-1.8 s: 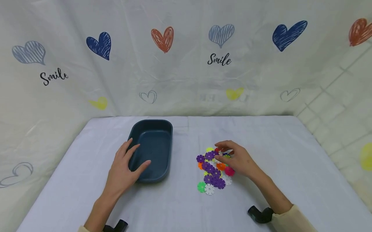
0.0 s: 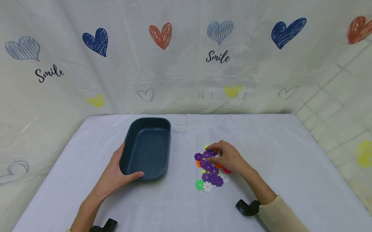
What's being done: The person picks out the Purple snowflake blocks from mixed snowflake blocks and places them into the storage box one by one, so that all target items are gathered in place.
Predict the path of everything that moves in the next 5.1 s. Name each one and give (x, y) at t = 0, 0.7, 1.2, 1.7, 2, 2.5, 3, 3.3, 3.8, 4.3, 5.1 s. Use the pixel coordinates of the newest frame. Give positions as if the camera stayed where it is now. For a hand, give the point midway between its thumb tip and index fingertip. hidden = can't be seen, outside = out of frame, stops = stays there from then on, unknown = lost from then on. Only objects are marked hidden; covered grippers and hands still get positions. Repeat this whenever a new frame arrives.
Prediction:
purple snowflake block: (208, 154) (206, 155) (207, 155) (206, 155) (206, 154) (204, 150) (202, 148) (200, 148) (197, 149) (194, 147) (188, 145)
right hand: (212, 156) (211, 157) (211, 157) (212, 156) (211, 156) (208, 150) (207, 149) (205, 150) (202, 151) (198, 148) (193, 146)

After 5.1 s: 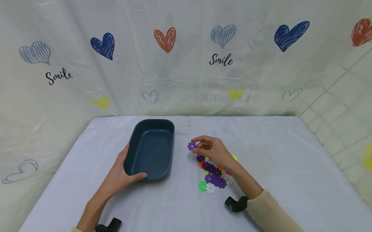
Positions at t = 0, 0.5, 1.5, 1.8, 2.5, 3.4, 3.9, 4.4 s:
purple snowflake block: (192, 146) (189, 146) (179, 148) (175, 149) (170, 150) (162, 154) (161, 166) (161, 166)
right hand: (197, 147) (194, 148) (185, 149) (180, 149) (175, 151) (167, 154) (169, 151) (177, 147)

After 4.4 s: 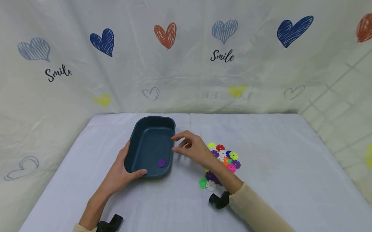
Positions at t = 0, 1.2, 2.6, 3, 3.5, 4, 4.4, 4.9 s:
right hand: (178, 145) (196, 145) (209, 151) (208, 154) (207, 157) (205, 156) stops

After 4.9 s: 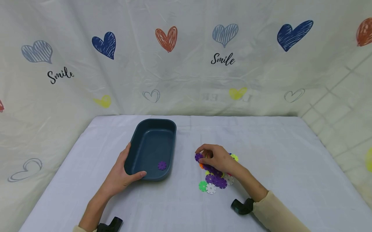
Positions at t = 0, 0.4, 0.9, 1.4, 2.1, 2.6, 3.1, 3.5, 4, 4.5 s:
purple snowflake block: (199, 157) (197, 154) (195, 152) (193, 151) (187, 147) (182, 146) (181, 146) (177, 146) (173, 146) (169, 146)
right hand: (203, 159) (200, 155) (199, 154) (198, 154) (192, 149) (187, 147) (185, 148) (181, 147) (176, 147) (174, 147)

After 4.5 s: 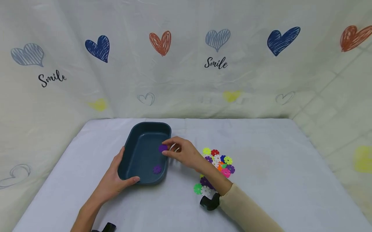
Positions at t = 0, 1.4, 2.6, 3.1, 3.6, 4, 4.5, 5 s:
purple snowflake block: (163, 149) (157, 146) (157, 154) stops
right hand: (168, 149) (160, 148) (169, 142) (177, 144) (180, 146) (184, 148) (188, 150) (192, 151)

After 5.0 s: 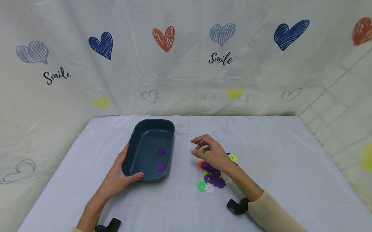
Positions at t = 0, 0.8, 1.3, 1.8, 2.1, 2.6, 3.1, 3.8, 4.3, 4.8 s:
purple snowflake block: (210, 169) (210, 169) (210, 169) (210, 169) (210, 169) (210, 169) (211, 167) (211, 165) (211, 162) (211, 156)
right hand: (196, 148) (202, 154) (206, 158) (211, 162) (213, 163) (212, 167) (211, 169) (213, 168) (211, 164) (211, 157)

